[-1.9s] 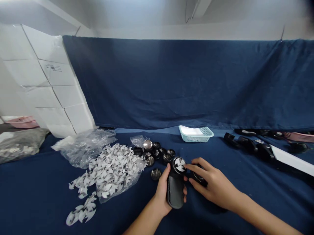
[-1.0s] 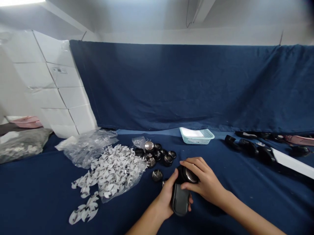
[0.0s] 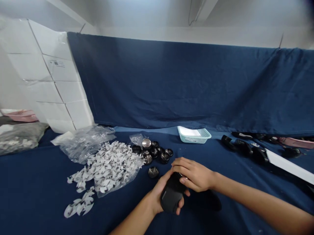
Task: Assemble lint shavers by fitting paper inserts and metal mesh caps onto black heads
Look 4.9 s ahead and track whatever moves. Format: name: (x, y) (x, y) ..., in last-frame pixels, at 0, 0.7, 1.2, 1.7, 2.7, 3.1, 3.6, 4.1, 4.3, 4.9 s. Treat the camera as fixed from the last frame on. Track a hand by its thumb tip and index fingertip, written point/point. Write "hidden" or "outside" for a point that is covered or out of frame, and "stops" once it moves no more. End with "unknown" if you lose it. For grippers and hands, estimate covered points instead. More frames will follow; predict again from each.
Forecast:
black lint shaver: (173, 193) (169, 174) (164, 177) (165, 172) (166, 184) (166, 177) (163, 178) (161, 171) (160, 171) (156, 172)
metal mesh cap with black rim: (182, 175) (174, 158) (171, 158) (168, 151) (176, 166) (176, 161) (169, 162) (167, 156) (164, 155) (160, 154)
left hand: (174, 167)/(186, 188) (165, 161)/(168, 157) (159, 157)/(174, 168) (158, 156)/(170, 164) (165, 161)/(178, 179) (165, 161)/(170, 167) (161, 158)/(171, 166) (158, 157)/(160, 161) (156, 155)/(162, 163) (150, 156)/(164, 161)
right hand: (181, 182)/(171, 173) (172, 162)/(166, 148) (171, 169)/(163, 159) (168, 162)/(161, 147) (188, 172)/(170, 172) (172, 169)/(169, 150) (176, 168)/(162, 160) (168, 147)/(172, 160) (168, 156)/(166, 149) (170, 157)/(167, 142)

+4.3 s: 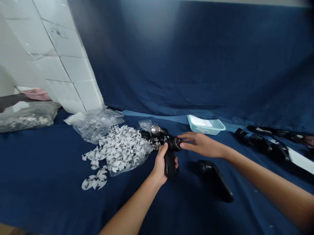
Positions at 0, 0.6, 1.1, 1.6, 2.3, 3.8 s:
black lint shaver: (170, 159) (166, 159) (168, 163) (168, 159) (169, 168) (170, 159)
metal mesh cap with black rim: (176, 144) (171, 142) (175, 145) (175, 143) (183, 154) (224, 140)
left hand: (167, 143)/(173, 151) (161, 142)/(175, 149) (164, 143)/(177, 150) (163, 143)/(173, 152) (172, 148)/(182, 158) (167, 143)/(178, 153)
right hand: (181, 145)/(178, 138) (184, 146)/(179, 130) (176, 157)/(175, 130) (175, 150)/(172, 134) (184, 163)/(172, 154) (222, 144)/(212, 136)

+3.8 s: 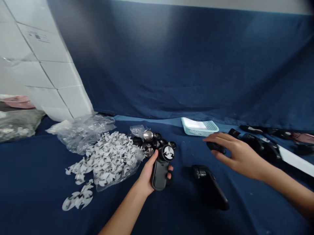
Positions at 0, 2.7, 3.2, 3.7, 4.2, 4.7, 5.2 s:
black lint shaver: (161, 169) outside outside outside hidden hidden hidden
black lint shaver: (211, 186) (211, 186) (211, 186) (211, 186) (214, 191) (212, 196) (213, 191)
metal mesh cap with black rim: (216, 146) hidden (232, 182) (225, 180) (220, 178) (221, 177) (222, 176)
left hand: (158, 150)/(170, 161) outside (153, 181)/(153, 169) (174, 170)/(178, 159) (196, 185)/(192, 167) (195, 183)/(192, 164) (196, 187)/(195, 165)

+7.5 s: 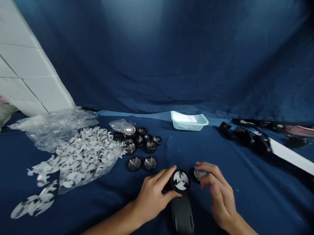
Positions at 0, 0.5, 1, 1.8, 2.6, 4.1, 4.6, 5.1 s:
black lint shaver: (182, 202) (183, 204) (184, 206) (184, 207) (183, 205) (182, 208) (181, 206) (187, 196)
metal mesh cap with black rim: (200, 174) (200, 174) (200, 174) (200, 174) (201, 175) (179, 180) (179, 177) (177, 175)
right hand: (210, 187)/(199, 190) (214, 182)/(200, 180) (212, 178)/(201, 186) (203, 181)/(190, 180) (195, 180)/(191, 163) (178, 191)/(176, 169) (183, 188)/(181, 161) (189, 171)/(174, 176)

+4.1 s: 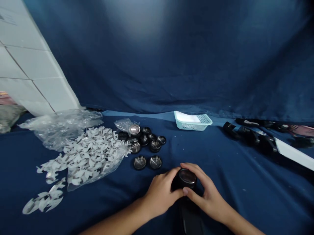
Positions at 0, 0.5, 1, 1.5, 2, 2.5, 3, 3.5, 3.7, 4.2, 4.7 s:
black lint shaver: (189, 206) (189, 204) (195, 194) (198, 193) (192, 190) (196, 193) (202, 193) (197, 191) (195, 192) (205, 196) (203, 197)
metal mesh cap with black rim: (187, 178) (186, 175) (184, 172) (181, 176) (174, 178) (175, 176) (178, 178) (177, 171) (176, 173) (180, 179) (181, 179)
left hand: (188, 192)/(184, 167) (182, 188)/(187, 167) (183, 189)/(182, 165) (184, 190)/(181, 164) (177, 175)/(175, 179) (185, 190)/(178, 169) (179, 193)/(181, 167) (179, 179)/(175, 161) (180, 181)/(177, 166) (180, 191)/(183, 171) (177, 189)/(183, 172)
right hand: (186, 189)/(182, 167) (191, 185)/(187, 159) (196, 170)/(180, 174) (200, 174)/(188, 161) (196, 200)/(190, 167) (198, 187)/(190, 165) (198, 171)/(188, 170) (196, 177)/(188, 164) (195, 182)/(188, 164) (199, 174)/(190, 169) (200, 174)/(189, 168)

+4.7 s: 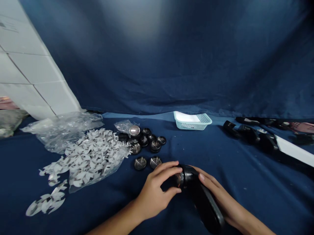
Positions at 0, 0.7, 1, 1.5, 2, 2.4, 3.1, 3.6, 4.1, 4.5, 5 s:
black lint shaver: (203, 196) (199, 195) (192, 186) (189, 190) (211, 202) (204, 204) (205, 202) (202, 204) (200, 206) (203, 223) outside
metal mesh cap with black rim: (180, 178) (179, 174) (177, 173) (174, 185) (182, 185) (179, 180) (180, 178) (178, 180) (179, 183) (184, 189) outside
left hand: (177, 189)/(182, 171) (181, 188)/(180, 164) (180, 183)/(177, 161) (178, 173)/(180, 182) (183, 196)/(194, 184) (184, 187)/(178, 168) (188, 197)/(179, 165) (186, 192)/(181, 169) (189, 196)/(180, 172) (196, 209)/(182, 176) outside
right hand: (199, 173)/(189, 168) (198, 183)/(189, 162) (195, 194)/(192, 165) (196, 204)/(190, 182) (199, 172)/(186, 183) (198, 176)/(187, 170) (199, 176)/(187, 170) (195, 183)/(187, 169) (198, 184)/(188, 170) (198, 185)/(184, 195) (195, 207)/outside

